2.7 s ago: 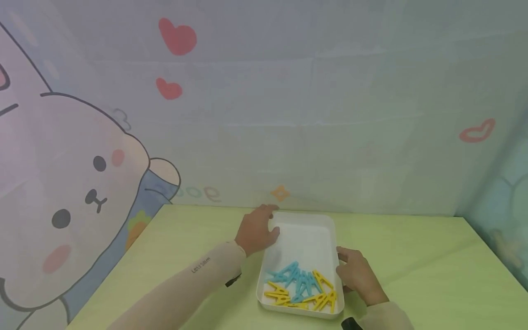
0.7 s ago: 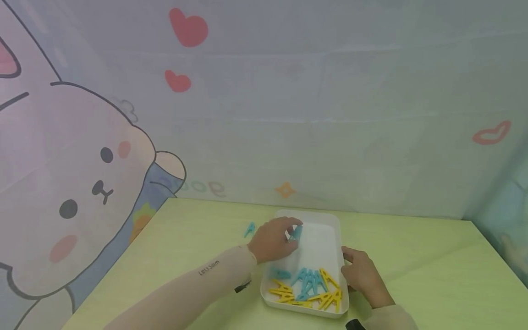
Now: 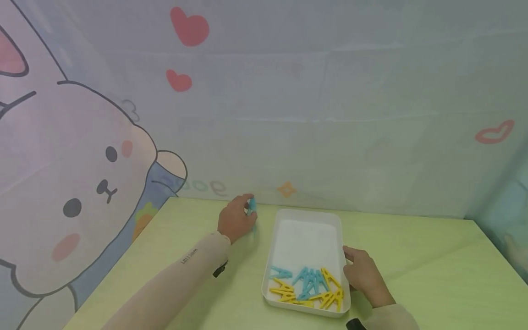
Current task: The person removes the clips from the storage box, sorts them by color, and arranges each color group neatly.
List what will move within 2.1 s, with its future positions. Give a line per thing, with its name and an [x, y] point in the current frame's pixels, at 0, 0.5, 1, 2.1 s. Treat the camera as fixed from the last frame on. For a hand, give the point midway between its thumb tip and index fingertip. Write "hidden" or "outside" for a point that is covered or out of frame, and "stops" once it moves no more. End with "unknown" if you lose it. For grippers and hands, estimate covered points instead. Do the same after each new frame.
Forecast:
blue clothespin: [252, 205] [240, 212] [239, 224] hidden
left hand: [253, 202] [242, 209] [241, 220] [261, 205]

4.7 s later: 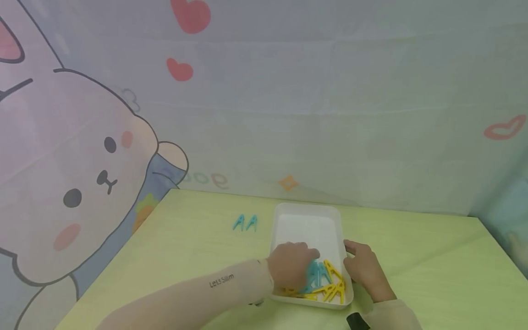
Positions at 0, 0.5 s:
blue clothespin: [314, 265] [309, 220]
left hand: [308, 261] [307, 218]

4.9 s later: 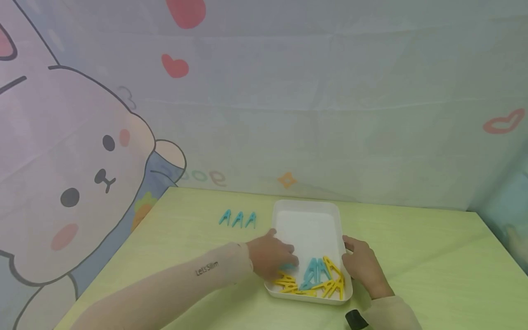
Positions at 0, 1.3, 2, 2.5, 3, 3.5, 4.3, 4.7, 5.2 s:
blue clothespin: [288, 266] [297, 223] [246, 181] [219, 190] [216, 205] [216, 209] stops
left hand: [285, 265] [296, 221] [249, 180] [223, 186] [218, 201] [219, 206] [220, 208] [221, 206] [239, 178]

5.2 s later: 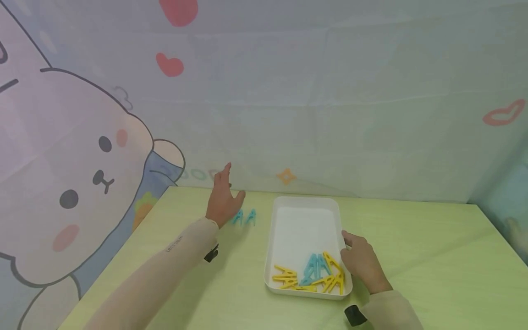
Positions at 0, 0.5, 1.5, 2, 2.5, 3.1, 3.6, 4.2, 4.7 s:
blue clothespin: [312, 263] [312, 263] [318, 263] hidden hidden [324, 236] [302, 198] [255, 174] [227, 174]
left hand: [236, 176] [292, 197] [312, 261] [311, 262] [310, 262] [321, 234] [299, 198] [256, 174] [230, 173]

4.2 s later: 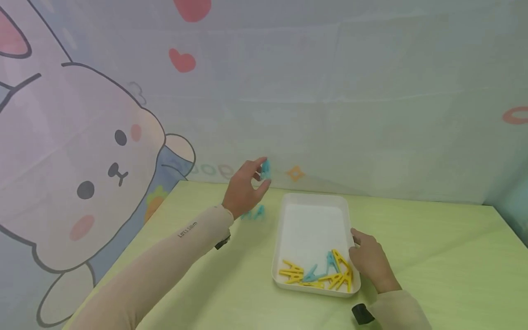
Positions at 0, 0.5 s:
blue clothespin: [265, 170] [236, 170]
left hand: [266, 170] [239, 169]

